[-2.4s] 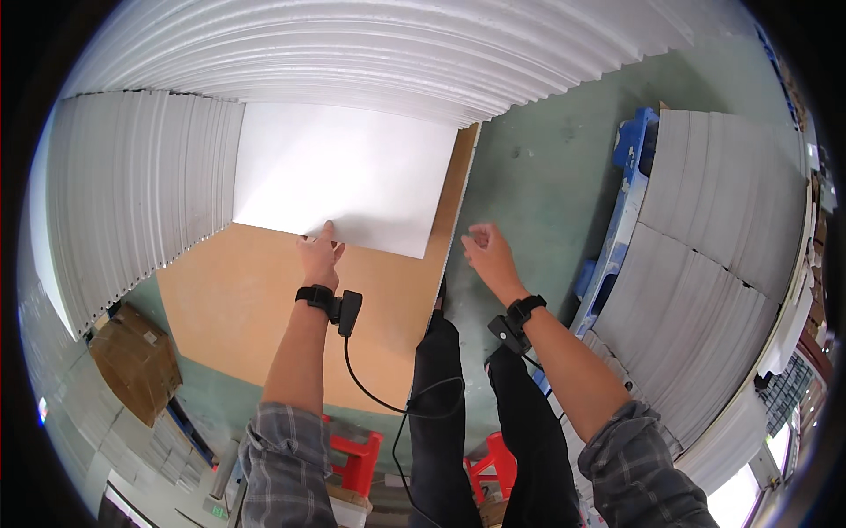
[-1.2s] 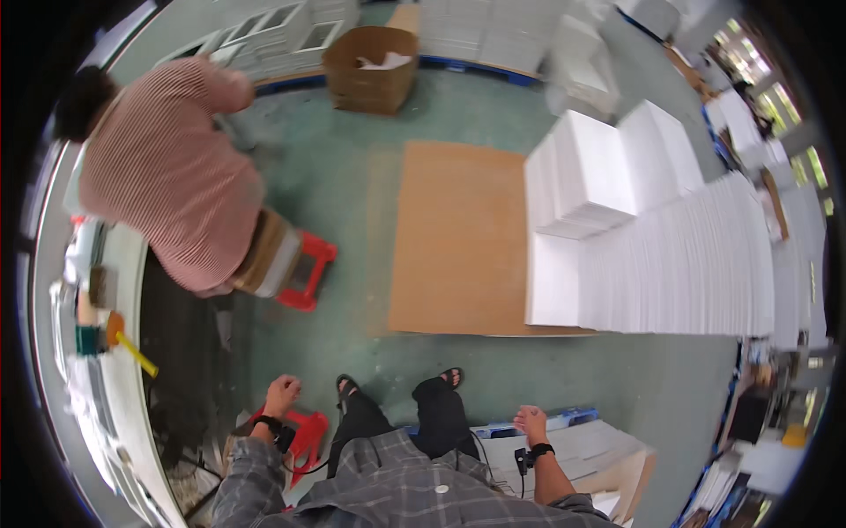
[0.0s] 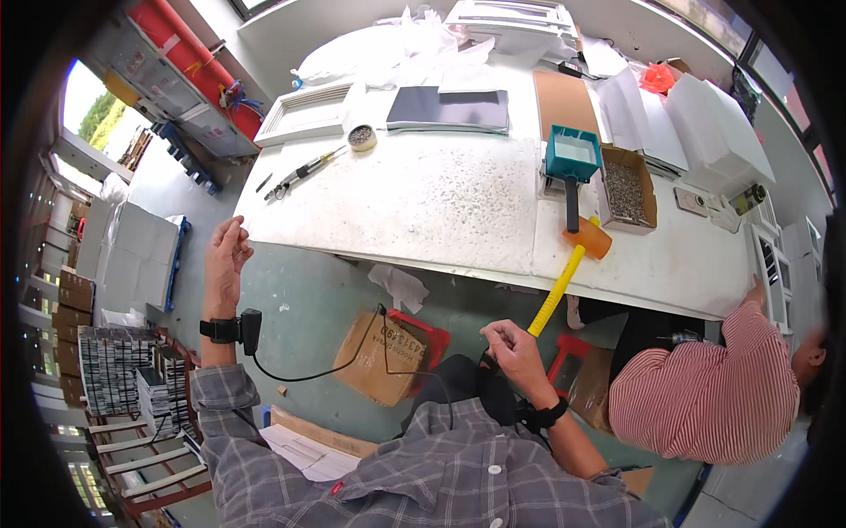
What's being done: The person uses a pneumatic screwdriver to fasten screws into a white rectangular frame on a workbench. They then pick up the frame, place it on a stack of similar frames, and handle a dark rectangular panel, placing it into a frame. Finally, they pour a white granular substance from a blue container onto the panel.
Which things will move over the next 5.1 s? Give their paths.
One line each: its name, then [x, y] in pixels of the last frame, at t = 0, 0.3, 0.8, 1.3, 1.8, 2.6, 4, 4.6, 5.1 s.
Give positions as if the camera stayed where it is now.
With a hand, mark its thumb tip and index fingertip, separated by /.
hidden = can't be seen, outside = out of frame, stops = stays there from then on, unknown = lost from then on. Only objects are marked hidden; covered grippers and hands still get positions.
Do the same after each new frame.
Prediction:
white rectangular frame: [307, 111] [307, 111] [307, 111] [315, 108] [299, 91] [374, 177] [400, 123] stops
dark rectangular panel: [447, 110] [447, 110] [447, 110] [447, 110] [447, 110] [447, 110] [451, 113] [481, 105] [550, 110]
crumpled white tissue sheet: [469, 77] [469, 77] [469, 77] [469, 77] [469, 77] [469, 77] [469, 77] [481, 77] [529, 76]
left hand: [234, 223]/[241, 218] [182, 200]/[184, 197] [278, 161]/[276, 139] [307, 146]/[315, 133] [295, 123]/[305, 109] [402, 252]/[411, 225] [409, 133]/[397, 120] [429, 145]/[425, 130] [443, 139]/[441, 123]
right hand: [491, 334]/[487, 336] [461, 292]/[457, 294] [432, 223]/[430, 229] [438, 199]/[435, 205] [447, 186]/[445, 192] [508, 189]/[503, 195] [501, 126]/[513, 127] [455, 102]/[464, 104] [552, 136]/[564, 147]

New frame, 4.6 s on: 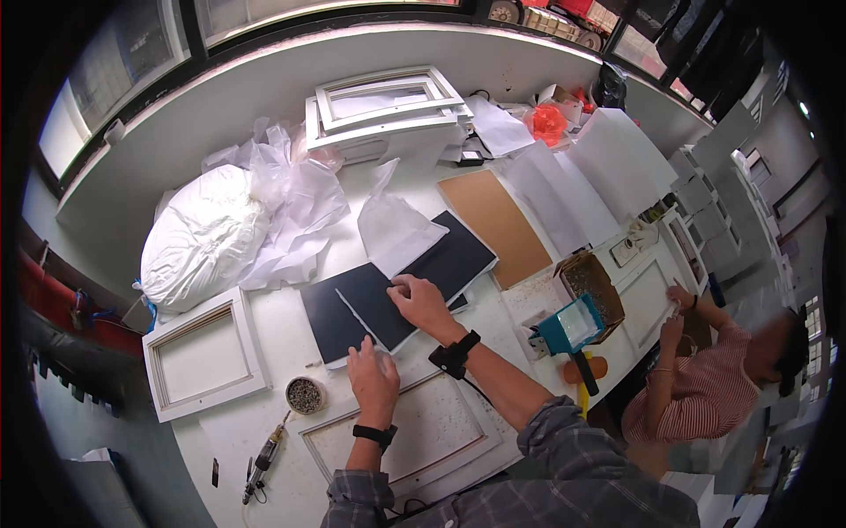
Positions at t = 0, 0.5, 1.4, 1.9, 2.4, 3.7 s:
dark rectangular panel: [420, 277] [472, 226] [417, 286] [388, 289] [378, 293] [389, 274]
crumpled white tissue sheet: [397, 230] [430, 187] [417, 190] stops
flat white foam sheet: hidden hidden [454, 301] [417, 314] [406, 321] [409, 312]
left hand: [388, 359]/[367, 339] [407, 352]/[392, 329] [391, 341]/[396, 347] [352, 343]/[357, 353] [342, 353]/[348, 358] [336, 347]/[340, 350]
right hand: [391, 291]/[397, 283] [491, 261]/[504, 264] [430, 341]/[427, 345] [456, 280]/[465, 274] [444, 244]/[445, 247] [467, 229]/[463, 230]

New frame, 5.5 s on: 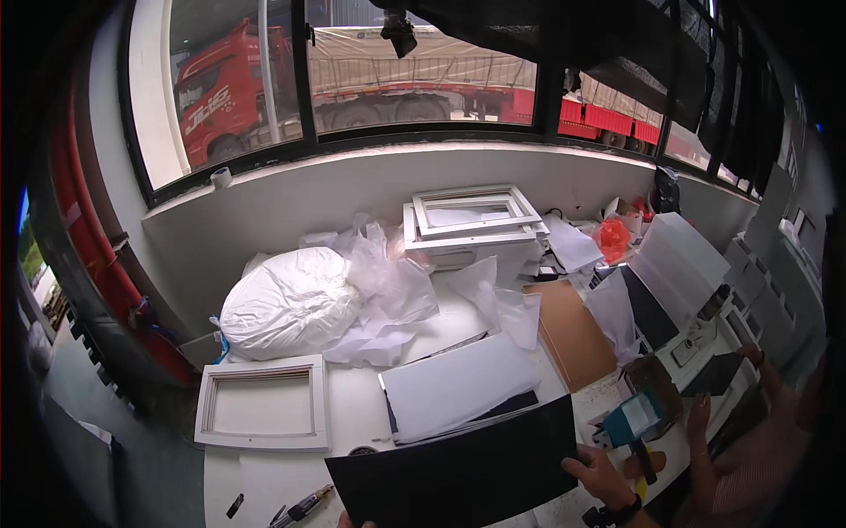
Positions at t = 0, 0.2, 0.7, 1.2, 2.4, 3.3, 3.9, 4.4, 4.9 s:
dark rectangular panel: [456, 473] [462, 497] outside outside [445, 508] stops
left hand: [373, 522]/[368, 500] outside/[371, 523] outside outside outside outside outside [495, 513]/[490, 476] [506, 508]/[499, 469]
right hand: [563, 461]/[556, 455] [569, 493]/[560, 483] outside outside [530, 488]/[523, 483] [545, 503]/[546, 494] outside/[533, 521] outside/[525, 518] outside/[536, 521]

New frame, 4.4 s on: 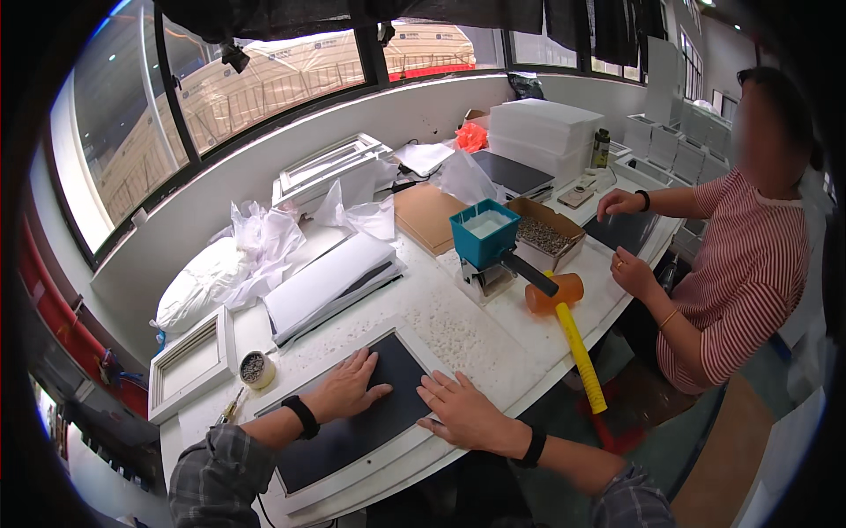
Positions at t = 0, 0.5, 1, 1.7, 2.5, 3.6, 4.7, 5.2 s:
left hand: [389, 392]/[372, 352] [404, 386]/[384, 347] [302, 477]/[282, 429] [289, 488]/[280, 456] [289, 484]/[282, 457] [318, 435]/[338, 419] [361, 472]/[362, 454] [366, 472]/[367, 456]
right hand: [423, 422]/[424, 390] [435, 417]/[430, 384] [429, 434]/[428, 398] [433, 439]/[434, 398] unknown

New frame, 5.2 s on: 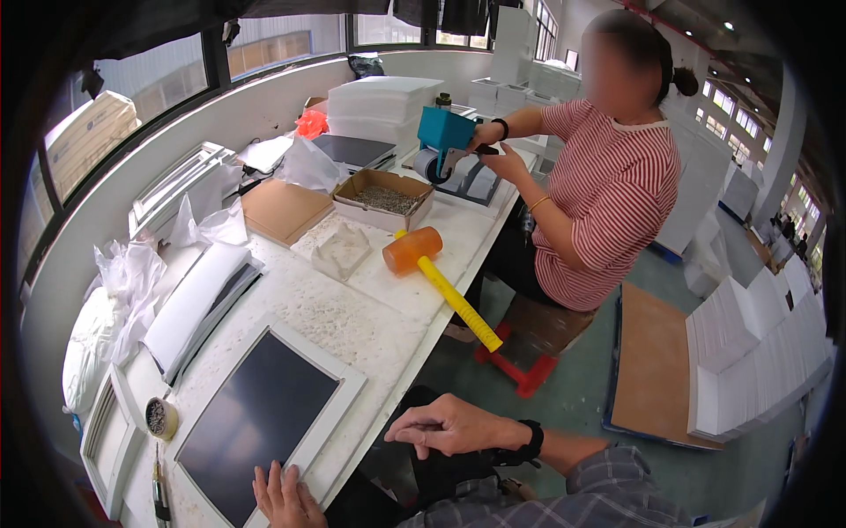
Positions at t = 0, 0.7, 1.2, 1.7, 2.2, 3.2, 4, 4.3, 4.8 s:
teal glue roller with hopper: [446, 133] [362, 200] [343, 224] [314, 208] [274, 290] [179, 413] [291, 324] [281, 366] [182, 487]
left hand: [299, 485]/[292, 468] [305, 492]/[296, 477] [307, 494]/[296, 477] [312, 492]/[301, 476] outside/[234, 524] outside/[227, 521] outside/[223, 519] outside/[215, 518] outside/[219, 526]
right hand: [404, 436]/[392, 437] [413, 239]/[410, 194] [386, 246]/[398, 227] [344, 230]/[343, 217] [307, 289]/[297, 277] [213, 402]/[202, 389] [330, 313]/[319, 304] [323, 348]/[305, 344] [223, 472]/[203, 456]

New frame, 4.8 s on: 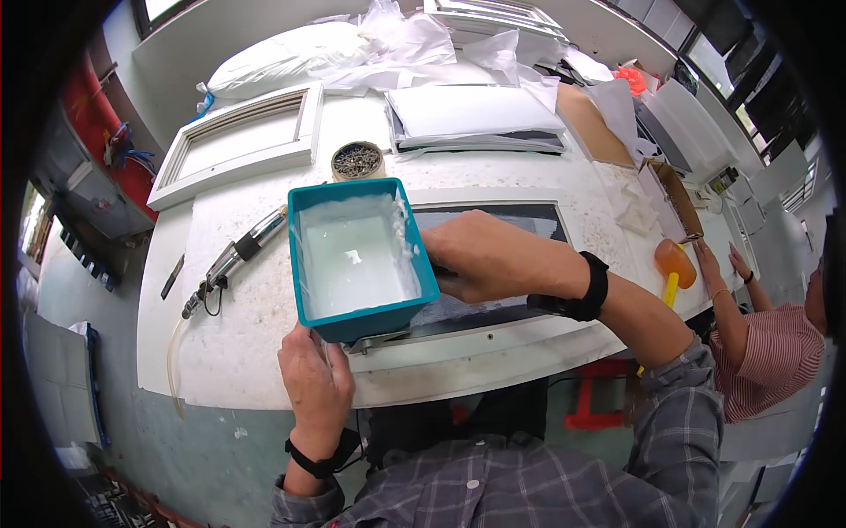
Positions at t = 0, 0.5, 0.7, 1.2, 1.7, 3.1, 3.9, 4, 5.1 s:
teal glue roller with hopper: [361, 259] [459, 204] [556, 212] [697, 139] [677, 169] [668, 183] stops
left hand: [326, 351]/[313, 316] [329, 344]/[338, 316] [324, 343]/[334, 318] [319, 343]/[329, 319] [319, 345]/[329, 321] [280, 382]/[261, 359] [712, 215]/[691, 217] [714, 235]/[691, 236] [382, 501]/[354, 500]
right hand: [424, 283]/[419, 250] [513, 234]/[505, 217] [588, 247]/[582, 233] [695, 185]/[704, 174] [676, 204]/[679, 212] [636, 237]/[643, 227] [651, 357]/[621, 294] [649, 361]/[622, 301] [245, 447]/[244, 448]

